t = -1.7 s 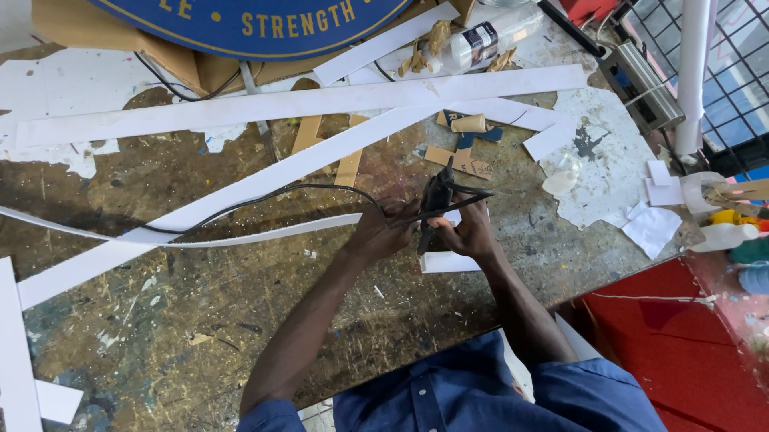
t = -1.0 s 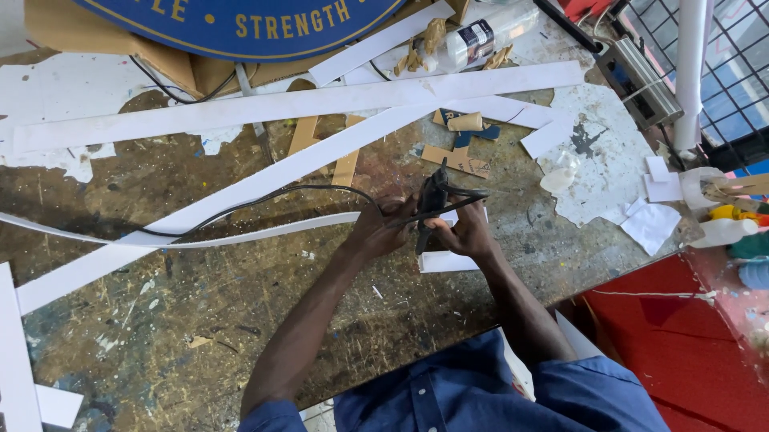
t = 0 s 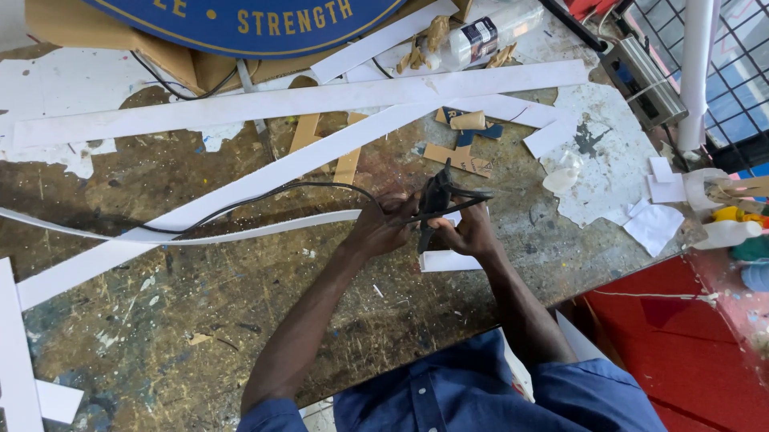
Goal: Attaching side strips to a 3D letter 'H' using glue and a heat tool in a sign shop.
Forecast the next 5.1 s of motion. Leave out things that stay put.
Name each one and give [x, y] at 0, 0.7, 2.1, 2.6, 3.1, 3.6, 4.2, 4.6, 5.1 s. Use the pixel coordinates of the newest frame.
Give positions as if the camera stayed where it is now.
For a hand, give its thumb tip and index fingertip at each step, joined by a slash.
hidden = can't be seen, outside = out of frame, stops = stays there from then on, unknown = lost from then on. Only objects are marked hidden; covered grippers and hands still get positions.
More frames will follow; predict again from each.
black flat iron heat tool: [434, 200] [473, 145] [421, 121] stops
white 3D letter H: [449, 242] [449, 242] [433, 223] [432, 218] [427, 213] [428, 212] [431, 207] stops
long flexible white side strip: [222, 239] [217, 238] [222, 243] [236, 252] [237, 252] [238, 248] [249, 235] stops
left hand: [426, 219]/[411, 223] [411, 227]/[434, 192] [338, 257]/[363, 230] [390, 251]/[394, 251] [394, 255]/[394, 254] [395, 254]/[397, 252] [398, 247]/[396, 252] stops
right hand: [428, 221]/[432, 189] [455, 168]/[471, 128] [436, 220]/[418, 225] [430, 219]/[418, 226] [419, 256]/[404, 231] [416, 247]/[415, 238] [416, 244]/[422, 235] [413, 243]/[420, 232] [498, 204]/[510, 183]

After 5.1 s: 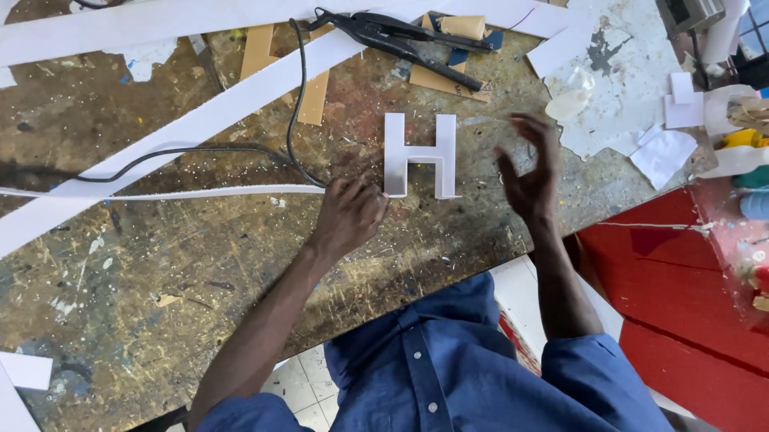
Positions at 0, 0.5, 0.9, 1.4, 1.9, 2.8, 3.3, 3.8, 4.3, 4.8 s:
small translucent glue bottle: [568, 103] [572, 94] [457, 110] [403, 130] [396, 149] [394, 148] [422, 115] [534, 104] [557, 111] [547, 110]
long flexible white side strip: [204, 193] [205, 193] [204, 190] [217, 185] [225, 178] [229, 167] [221, 181] [225, 189] [208, 193] [206, 193]
left hand: [385, 196]/[377, 207] [375, 207]/[381, 202] [378, 212]/[380, 204] [389, 207]/[379, 215] [389, 202]/[382, 209] [388, 192]/[385, 199] [390, 203]/[383, 210] [383, 199]/[382, 203] stops
right hand: [495, 146]/[511, 120] [553, 98]/[557, 85] [441, 123]/[467, 86] [392, 138]/[394, 127] [383, 165]/[389, 149] [381, 167]/[387, 148] [409, 136]/[412, 123] [536, 91]/[530, 97] [532, 116]/[557, 99] [541, 128]/[586, 95]

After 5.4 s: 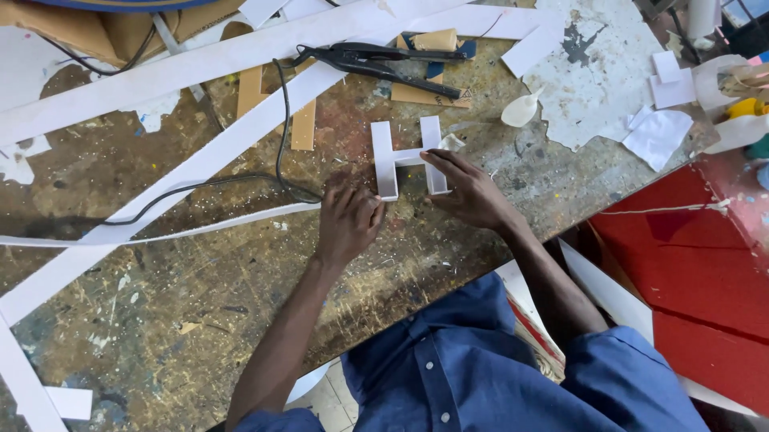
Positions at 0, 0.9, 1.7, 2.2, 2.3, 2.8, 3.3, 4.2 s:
long flexible white side strip: [204, 227] [206, 218] [212, 215] [215, 214] [215, 214] [213, 214] [216, 214] [207, 224]
left hand: [379, 197]/[376, 207] [385, 192]/[380, 194] stops
right hand: [425, 198]/[424, 157] [399, 165]/[395, 158] [456, 166]/[442, 162] [439, 179]/[439, 171] [438, 180]/[438, 175] [460, 169]/[456, 172] [412, 195]/[402, 181] [372, 129]/[372, 96]

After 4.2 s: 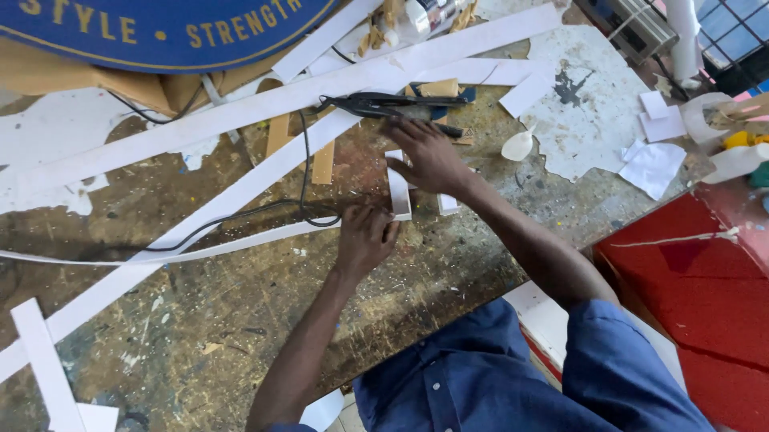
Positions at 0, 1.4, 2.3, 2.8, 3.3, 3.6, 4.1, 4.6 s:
black flat iron heat tool: [390, 108] [464, 140] [404, 159] [442, 164] [412, 160] [407, 157] [396, 155] [406, 167]
white 3D letter H: [421, 184] [421, 184] [388, 166] [385, 145] [394, 153] [395, 151] [396, 155] [376, 141]
long flexible white side strip: [234, 245] [227, 259] [243, 276] [241, 254] [244, 261] [251, 257] [254, 263] [250, 242]
left hand: [397, 219]/[390, 218] [388, 235]/[396, 211] [395, 214]/[385, 196] [381, 207]/[379, 169] [390, 213]/[394, 186] [392, 215]/[392, 181] [399, 231]/[391, 180] [378, 198]/[376, 158]
right hand: [381, 162]/[381, 134] [457, 169]/[444, 127] [385, 182]/[375, 152] [427, 201]/[418, 147] [409, 198]/[400, 151] [408, 194]/[398, 147] [401, 187]/[389, 138] [403, 207]/[395, 153]

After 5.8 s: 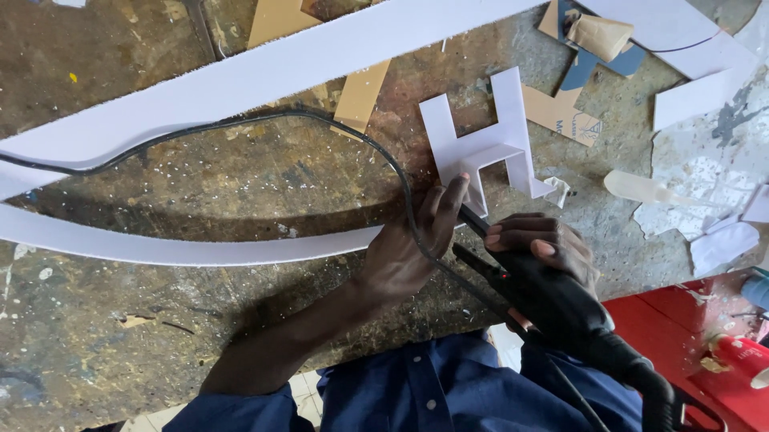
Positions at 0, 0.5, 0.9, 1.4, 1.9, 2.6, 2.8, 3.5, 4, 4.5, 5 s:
black flat iron heat tool: [550, 299] [551, 300] [558, 302] [568, 342] outside outside [567, 407] outside outside outside outside
white 3D letter H: [481, 145] [482, 144] [481, 144] [479, 150] [497, 173] [482, 195] [481, 187] [489, 193] [488, 208] stops
long flexible white side strip: [210, 254] [207, 253] [202, 254] [172, 267] [175, 310] [178, 300] [173, 298] [181, 308] [166, 288] stops
left hand: [437, 217]/[467, 174] [444, 214]/[478, 170] [442, 221]/[473, 176] [436, 223]/[469, 182] [466, 238]/[475, 207] [459, 239]/[454, 213] [457, 237]/[454, 201] [454, 245]/[453, 216] [444, 254]/[452, 221] [453, 255]/[447, 233] [448, 251]/[452, 225]
right hand: [500, 321]/[530, 242] [507, 321]/[529, 236] [507, 320]/[524, 228] [486, 297]/[505, 230] [503, 326]/[522, 264] [548, 336]/[517, 261] [524, 320]/[511, 265] [527, 332]/[517, 263] [504, 348]/[507, 278] [519, 362]/[509, 289] [519, 371]/[504, 290]

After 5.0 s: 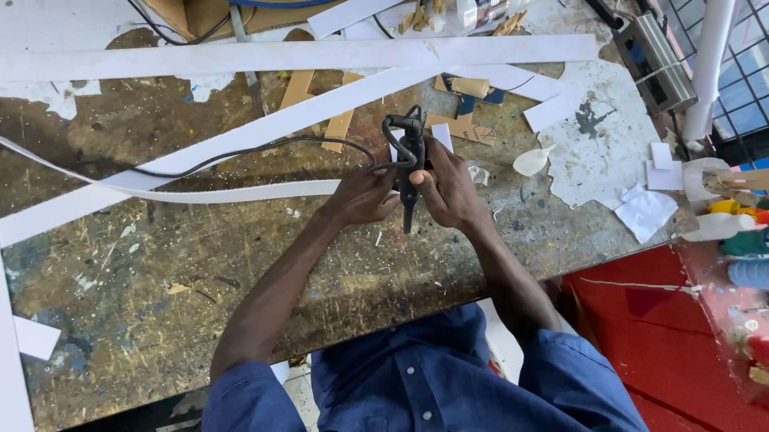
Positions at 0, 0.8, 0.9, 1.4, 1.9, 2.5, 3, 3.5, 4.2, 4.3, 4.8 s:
black flat iron heat tool: [411, 164] [412, 152] [427, 141] [414, 97] stops
white 3D letter H: [419, 160] [417, 171] [413, 175] [380, 182] [381, 180] [382, 178] [381, 177] [387, 179] [391, 182] stops
long flexible white side strip: [216, 196] [203, 173] [199, 173] [201, 202] [227, 198] [238, 198] [238, 202] [245, 197] [250, 198] [248, 198] [243, 199]
left hand: [402, 197]/[399, 173] [381, 194]/[388, 189] [378, 205]/[383, 197] [372, 222]/[387, 211] [372, 226]/[383, 218] [376, 226]/[396, 215] [378, 223]/[392, 213] [403, 227]/[398, 221] [405, 223]/[401, 224] [403, 224]/[401, 223] [401, 230]/[403, 224]
right hand: [414, 174]/[403, 144] [421, 149]/[405, 138] [442, 132]/[415, 111] [404, 97]/[400, 75] [418, 214]/[408, 214] [412, 209]/[407, 213] [414, 208]/[405, 212] [414, 218]/[410, 210] [430, 209]/[422, 188] [434, 205]/[429, 188] [510, 168]/[535, 143]

